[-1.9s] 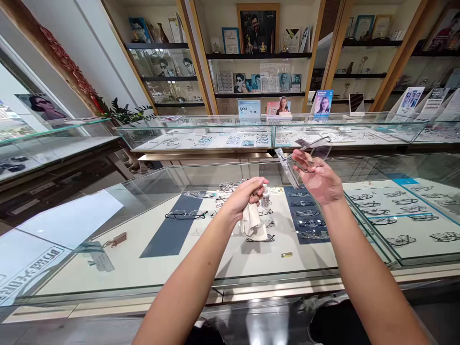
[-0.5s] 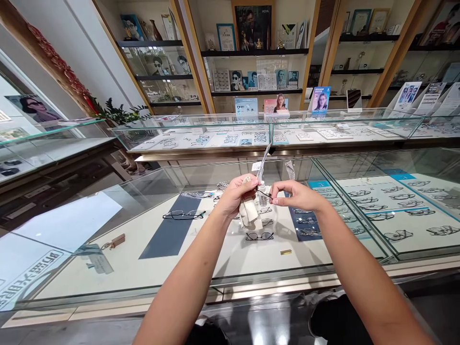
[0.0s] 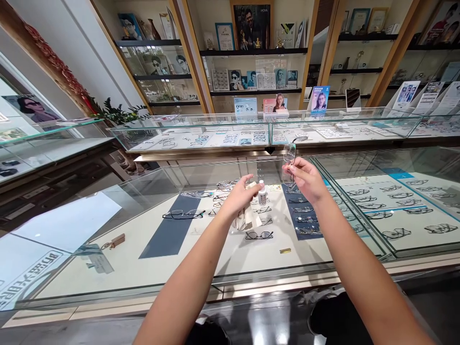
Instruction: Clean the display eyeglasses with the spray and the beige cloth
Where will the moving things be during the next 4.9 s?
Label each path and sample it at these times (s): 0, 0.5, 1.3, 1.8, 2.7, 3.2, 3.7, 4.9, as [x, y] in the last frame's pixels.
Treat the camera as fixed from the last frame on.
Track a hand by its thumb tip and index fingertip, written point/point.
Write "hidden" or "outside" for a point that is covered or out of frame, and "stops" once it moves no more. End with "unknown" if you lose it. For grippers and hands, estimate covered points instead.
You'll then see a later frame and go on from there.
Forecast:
thin-rimmed eyeglasses with tag: [290, 163] [292, 162] [279, 169] [264, 185] [280, 167] [292, 163] [296, 165] [303, 167]
beige cleaning cloth: [243, 217] [251, 213] [251, 216] [248, 210] [258, 213] [256, 211] [259, 215] [258, 203]
small white spray bottle: [262, 194] [260, 184] [246, 183] [250, 183] [264, 187] [266, 187] [268, 196] [263, 220]
left hand: [266, 184]/[255, 176] [264, 183]/[262, 187] [243, 167]/[252, 186] [261, 173]/[256, 187] [273, 186]/[269, 189] [271, 191]/[267, 192] [273, 202]/[268, 198] [268, 180]/[259, 178]
right hand: [289, 167]/[292, 169] [291, 164]/[292, 167] [279, 174]/[281, 177] [265, 187]/[270, 190] [282, 170]/[283, 172] [294, 162]/[295, 163] [300, 163]/[300, 166] [307, 166]/[305, 173]

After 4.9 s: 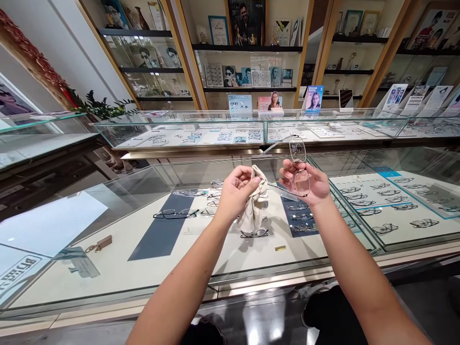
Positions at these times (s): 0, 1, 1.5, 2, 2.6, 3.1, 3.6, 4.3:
thin-rimmed eyeglasses with tag: [299, 165] [273, 171] [266, 183] [264, 186] [266, 183] [263, 186] [260, 180] [229, 162]
beige cleaning cloth: [254, 201] [253, 199] [250, 195] [254, 192] [254, 176] [256, 182] [255, 178] [235, 162]
left hand: [264, 178]/[255, 176] [260, 172]/[255, 175] [259, 176]/[245, 177] [261, 172]/[251, 186] [253, 171]/[252, 169] [260, 173]/[259, 178] [265, 180]/[255, 177] [224, 158]/[219, 156]
right hand: [303, 164]/[301, 171] [276, 176]/[278, 180] [265, 191]/[269, 194] [264, 191]/[269, 194] [264, 185]/[268, 189] [261, 193]/[267, 193] [258, 190]/[264, 193] [265, 218]/[267, 211]

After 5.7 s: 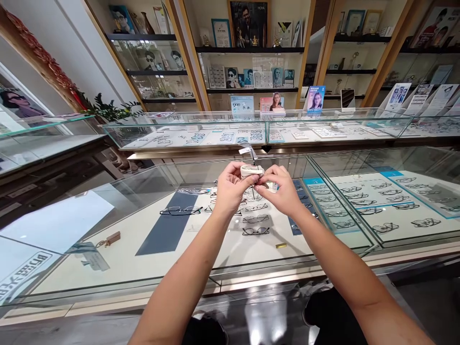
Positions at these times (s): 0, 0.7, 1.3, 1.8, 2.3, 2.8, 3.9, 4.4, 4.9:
thin-rimmed eyeglasses with tag: [255, 176] [258, 178] [269, 172] [268, 172] [274, 167] [274, 168] [272, 168] [272, 169] [264, 181]
beige cleaning cloth: [250, 172] [249, 167] [239, 169] [253, 195] [264, 193] [269, 192] [274, 192] [260, 188] [253, 183]
left hand: [261, 177]/[248, 169] [240, 161]/[241, 158] [227, 157]/[227, 157] [246, 178]/[246, 172] [268, 183]/[258, 180] [277, 199]/[274, 188] [278, 196]/[276, 188] [258, 176]/[261, 184] [256, 177]/[259, 175]
right hand: [255, 186]/[258, 187] [262, 178]/[264, 180] [272, 174]/[274, 175] [268, 176]/[268, 176] [271, 172]/[273, 174] [273, 173]/[275, 175] [273, 174]/[274, 175] [273, 175]/[274, 177] [259, 192]/[261, 190]

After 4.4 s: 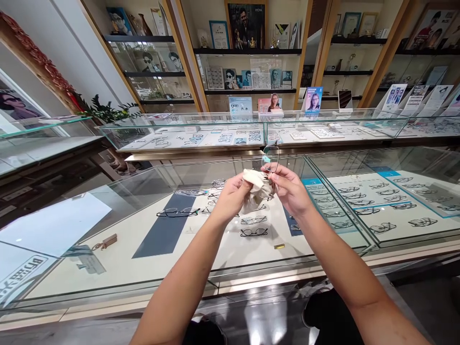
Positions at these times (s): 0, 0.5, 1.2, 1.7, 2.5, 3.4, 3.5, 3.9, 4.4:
thin-rimmed eyeglasses with tag: [269, 171] [260, 182] [259, 184] [264, 175] [291, 160] [265, 186] [264, 186] [257, 173] [247, 96]
beige cleaning cloth: [257, 189] [250, 184] [251, 185] [241, 177] [272, 218] stops
left hand: [255, 177]/[258, 185] [252, 178]/[256, 176] [258, 187]/[256, 176] [234, 161]/[235, 158] [288, 212]/[285, 208] [271, 195]/[259, 173] [271, 194]/[259, 174] [249, 172]/[230, 161] [230, 99]/[196, 85]
right hand: [269, 176]/[271, 178] [256, 193]/[258, 191] [257, 191]/[258, 191] [272, 178]/[272, 179] [292, 166]/[292, 167] [276, 194]/[279, 196] [276, 194]/[279, 196] [290, 167]/[286, 163] [287, 116]/[293, 83]

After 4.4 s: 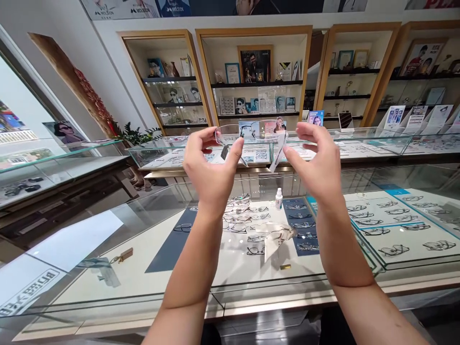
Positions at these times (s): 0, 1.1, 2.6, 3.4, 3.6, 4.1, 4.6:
left hand: [243, 141]/[220, 131] [249, 146]/[226, 135] [249, 147]/[223, 127] [253, 147]/[229, 130] [256, 148]/[233, 132] [255, 147]/[232, 136] [255, 146]/[234, 137]
right hand: [286, 149]/[290, 126] [284, 137]/[279, 147] [291, 133]/[286, 145] [289, 131]/[286, 137] [291, 130]/[285, 135] [287, 128]/[282, 137] [289, 131]/[279, 136]

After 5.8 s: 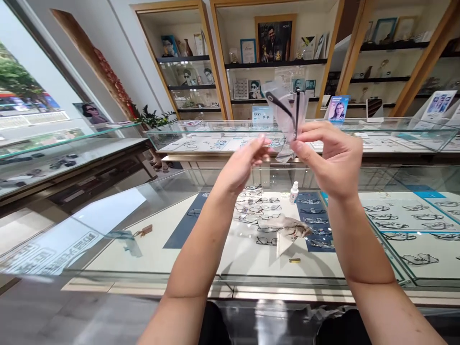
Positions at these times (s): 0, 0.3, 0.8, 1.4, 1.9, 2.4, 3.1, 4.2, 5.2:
thin-rimmed eyeglasses with tag: [289, 121] [255, 145] [205, 202] [208, 205] [211, 203] stops
thin-framed eyeglasses: hidden hidden hidden hidden hidden [217, 179] [281, 177] [277, 183] [281, 187]
left hand: [267, 136]/[271, 145] [190, 190]/[195, 191] [175, 217]/[164, 213] [178, 217]/[163, 213] [178, 217]/[163, 212] [178, 216]/[163, 212] [202, 186]/[191, 176] [280, 187]/[275, 185] [282, 189]/[279, 190]
right hand: [290, 143]/[292, 146] [267, 161]/[270, 161] [215, 205]/[212, 203] [208, 207]/[215, 208] [218, 196]/[222, 190] [224, 183]/[223, 184] [288, 179]/[280, 178] [284, 192]/[275, 187] [283, 189]/[286, 192]

